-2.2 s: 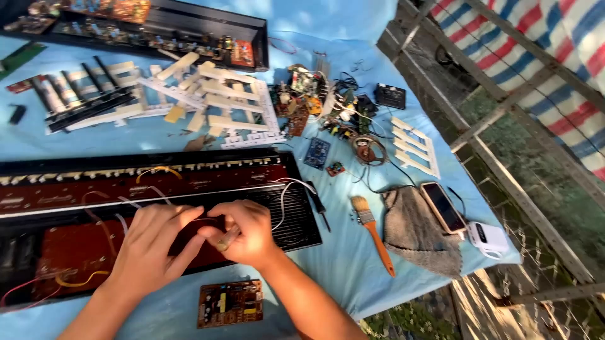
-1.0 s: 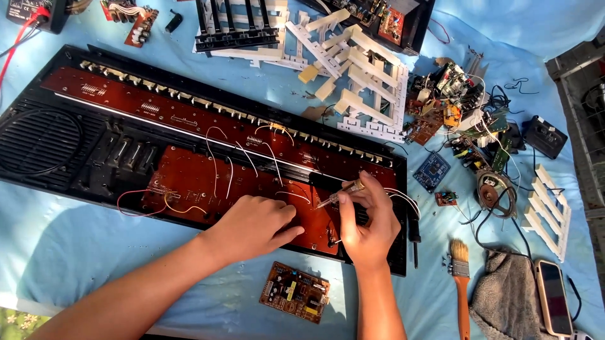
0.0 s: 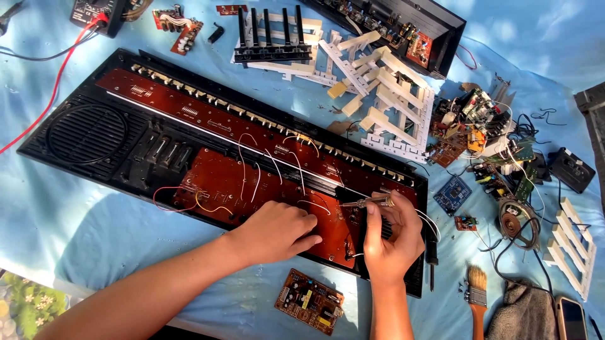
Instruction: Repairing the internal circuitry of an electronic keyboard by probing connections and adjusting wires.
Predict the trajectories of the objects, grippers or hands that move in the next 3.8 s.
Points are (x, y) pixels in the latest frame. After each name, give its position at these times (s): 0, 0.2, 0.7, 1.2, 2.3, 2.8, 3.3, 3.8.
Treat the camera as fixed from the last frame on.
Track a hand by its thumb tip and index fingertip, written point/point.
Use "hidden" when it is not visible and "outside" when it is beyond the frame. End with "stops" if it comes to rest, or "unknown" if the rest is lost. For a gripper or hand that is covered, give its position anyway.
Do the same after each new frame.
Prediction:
clear-handled tester screwdriver: (367, 202) (362, 201) (363, 202) (361, 201) (348, 204) (351, 199) (347, 201) (341, 202)
right hand: (374, 209)/(393, 197) (368, 207)/(388, 194) (371, 205)/(390, 192) (368, 205)/(383, 192) (352, 207)/(368, 189) (356, 202)/(373, 186) (349, 204)/(365, 190) (343, 206)/(358, 192)

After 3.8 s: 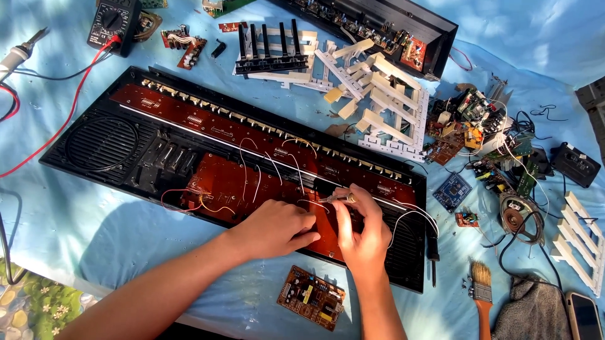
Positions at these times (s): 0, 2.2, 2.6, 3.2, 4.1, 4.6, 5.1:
clear-handled tester screwdriver: (337, 198) hidden hidden (379, 201) (386, 197) (378, 194) (380, 194)

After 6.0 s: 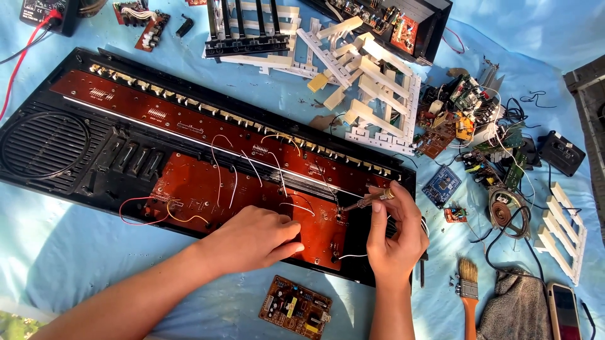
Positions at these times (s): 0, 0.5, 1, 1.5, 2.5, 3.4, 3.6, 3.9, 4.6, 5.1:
clear-handled tester screwdriver: (367, 201) (367, 208) (364, 207) (353, 218) (350, 211) (343, 211) (342, 211) (339, 218) (337, 214) (343, 215)
right hand: (379, 203)/(392, 185) (379, 207)/(394, 191) (373, 207)/(389, 191) (362, 220)/(379, 205) (360, 211)/(381, 197) (348, 208)/(369, 190) (342, 213)/(359, 193) (333, 215)/(349, 200) (338, 217)/(346, 200) (349, 219)/(362, 190)

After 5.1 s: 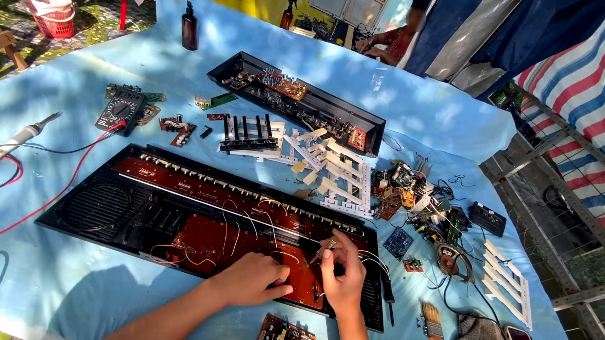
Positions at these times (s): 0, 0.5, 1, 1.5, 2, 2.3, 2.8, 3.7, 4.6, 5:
right hand: (327, 252)/(334, 231) (322, 252)/(337, 235) (321, 256)/(330, 236) (312, 252)/(317, 242) (316, 251)/(323, 241) (312, 255)/(321, 250) stops

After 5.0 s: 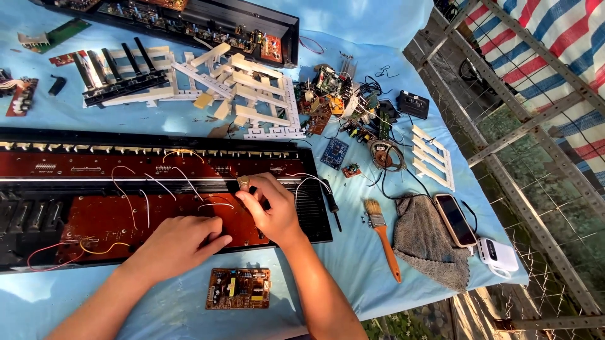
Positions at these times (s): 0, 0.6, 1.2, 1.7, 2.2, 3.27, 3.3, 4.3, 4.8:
clear-handled tester screwdriver: (244, 185) (242, 192) (250, 193) (288, 176) (280, 173) (265, 174) (264, 174) (263, 175) (272, 178)
right hand: (242, 195)/(244, 190) (235, 199)/(242, 192) (250, 192)/(259, 174) (296, 173)/(312, 158) (284, 170)/(300, 160) (268, 172)/(274, 164) (268, 172)/(272, 163) (268, 175)/(266, 164) (271, 177)/(279, 172)

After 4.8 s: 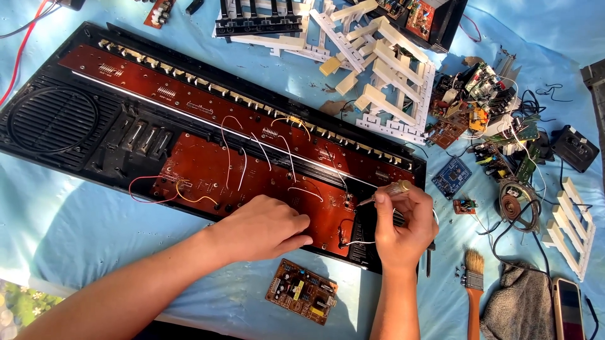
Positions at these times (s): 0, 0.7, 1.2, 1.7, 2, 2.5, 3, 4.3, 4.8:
clear-handled tester screwdriver: (383, 195) (387, 196) (385, 196) (389, 203) (389, 212) (384, 211) (376, 213) (375, 214) (392, 232)
right hand: (383, 192)/(394, 191) (389, 193)/(397, 189) (388, 191)/(396, 192) (406, 202)/(396, 200) (432, 193)/(404, 218) (448, 189)/(428, 216) (436, 191)/(414, 220) (437, 193)/(413, 222) (383, 210)/(376, 239)

